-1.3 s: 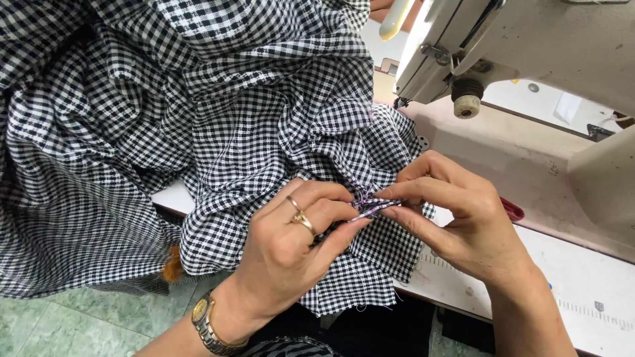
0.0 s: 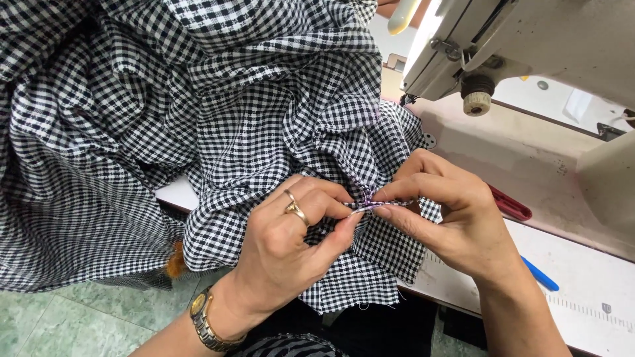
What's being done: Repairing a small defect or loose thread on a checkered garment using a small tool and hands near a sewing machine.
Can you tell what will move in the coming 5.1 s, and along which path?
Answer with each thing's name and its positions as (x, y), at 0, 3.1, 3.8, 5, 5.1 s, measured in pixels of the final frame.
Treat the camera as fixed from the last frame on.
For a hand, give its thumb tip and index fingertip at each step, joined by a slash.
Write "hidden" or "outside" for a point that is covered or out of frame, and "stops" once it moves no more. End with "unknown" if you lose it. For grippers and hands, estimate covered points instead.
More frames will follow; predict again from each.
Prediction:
purple tailor's chalk: hidden (489, 244) (393, 211) (382, 212) (385, 220)
left hand: (359, 213)/(343, 216) (367, 193)/(364, 192) (370, 202)/(367, 203) (364, 202)/(363, 203) (363, 199)/(363, 200)
right hand: (376, 211)/(374, 200) (493, 249)/(510, 242) (389, 213)/(396, 212) (380, 213)/(384, 219) (383, 221)/(388, 226)

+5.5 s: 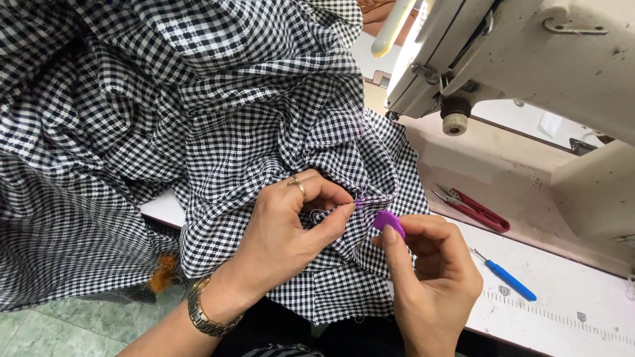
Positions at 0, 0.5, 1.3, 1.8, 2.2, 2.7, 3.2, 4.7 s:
black and white checkered garment: (206, 154) (210, 152) (214, 152) (217, 154) (217, 156) (220, 153) (218, 153) (226, 151)
purple tailor's chalk: (389, 224) (400, 222) (386, 214) (386, 219) (388, 218) (409, 209) (419, 208) (429, 210)
left hand: (352, 208)/(352, 208) (351, 209)/(354, 208) (347, 212)/(352, 206) (359, 218)/(354, 215) (358, 220)/(356, 221) (376, 206)/(409, 193) (387, 217)/(413, 194) (382, 215)/(402, 208)
right hand: (388, 229)/(396, 225) (402, 232)/(399, 222) (383, 225)/(374, 209) (365, 229)/(371, 212) (378, 223)/(376, 220) (411, 221)/(408, 222) (422, 217)/(415, 216) (414, 225)/(413, 214)

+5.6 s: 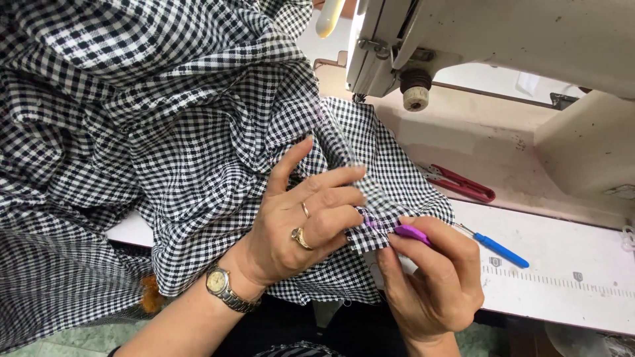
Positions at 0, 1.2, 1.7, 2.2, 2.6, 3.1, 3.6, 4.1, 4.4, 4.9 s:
black and white checkered garment: (174, 161) (178, 161) (170, 164) (166, 167) stops
purple tailor's chalk: (412, 234) (409, 234) (441, 191) (357, 193) (347, 200) (341, 200) (332, 195) (341, 196) (379, 196) (363, 195)
left hand: (351, 231)/(359, 216) (348, 246)/(371, 219) (345, 204)/(350, 200) (351, 202)/(343, 203) (349, 202)/(341, 202) (349, 202)/(343, 206) (343, 196)/(334, 207) (344, 193)/(337, 202) (344, 195)/(334, 200) (350, 197)/(345, 204)
right hand: (385, 237)/(397, 235) (388, 240)/(398, 241) (430, 209)/(438, 207) (366, 201)/(360, 181) (359, 205)/(360, 189) (357, 204)/(356, 187) (357, 198)/(352, 186) (370, 203)/(363, 193) (389, 202)/(395, 195) (375, 197)/(386, 201)

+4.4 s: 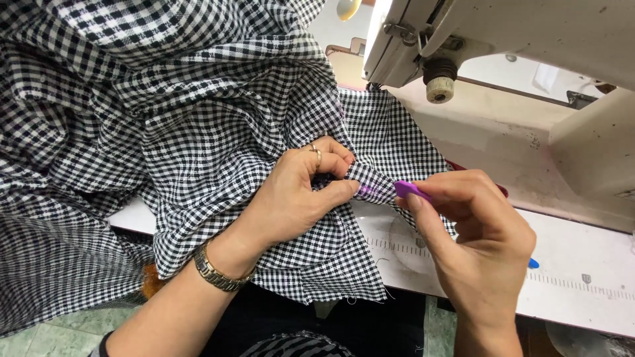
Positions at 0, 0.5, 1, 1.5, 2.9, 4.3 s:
purple tailor's chalk: (411, 191) (390, 189) (386, 196) (376, 200) (560, 216) (562, 221)
left hand: (358, 187)/(347, 193) (365, 190)/(359, 196) (363, 192)/(354, 201) (363, 192)/(353, 202) (315, 181)/(304, 201) (307, 289)/(312, 277)
right hand: (407, 197)/(414, 190) (392, 191)/(402, 196) (385, 197)/(398, 203) (376, 201)/(389, 210) (569, 210)/(577, 214) (357, 210)/(352, 210)

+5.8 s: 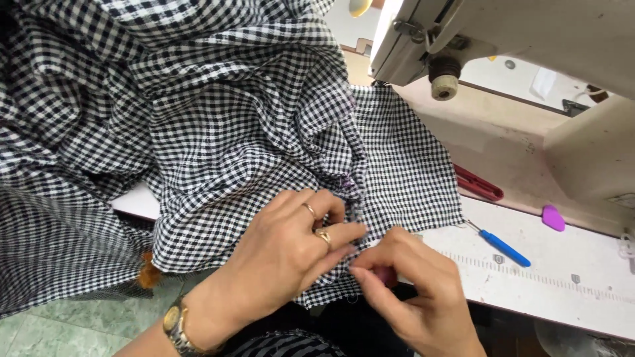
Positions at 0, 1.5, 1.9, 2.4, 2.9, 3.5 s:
red thread snips: (473, 181) (422, 196) (395, 212) (371, 205) (405, 196) (393, 224)
left hand: (351, 247)/(364, 227) (331, 201)/(321, 204) (329, 189)/(314, 208) (333, 190)/(320, 208) (318, 186)/(315, 200) (323, 188)/(317, 200)
right hand: (361, 265)/(362, 265) (412, 206)/(390, 182) (381, 218)/(374, 182) (361, 210)/(362, 189) (386, 201)/(391, 176) (372, 231)/(371, 204)

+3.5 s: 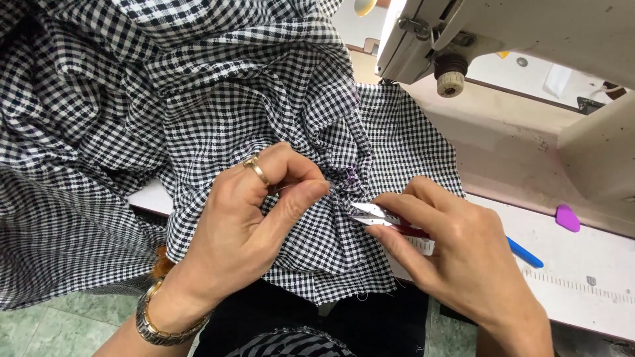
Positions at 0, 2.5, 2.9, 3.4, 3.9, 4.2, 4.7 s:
black and white checkered garment: (196, 137) (200, 147) (200, 147) (185, 148) (196, 150) (211, 149) (225, 151)
red thread snips: (392, 221) (522, 197) (500, 183) (509, 191) stops
left hand: (322, 184)/(316, 196) (359, 253)/(335, 257) (367, 296)/(330, 273) (307, 264)/(320, 247) (284, 260)/(301, 247) (281, 256)/(296, 245) (275, 254)/(292, 246)
right hand: (373, 229)/(373, 202) (507, 199)/(512, 188) (503, 184)/(512, 167) (394, 196)/(371, 191) (494, 183)/(486, 177) (523, 221)/(517, 224) (499, 237)/(498, 242)

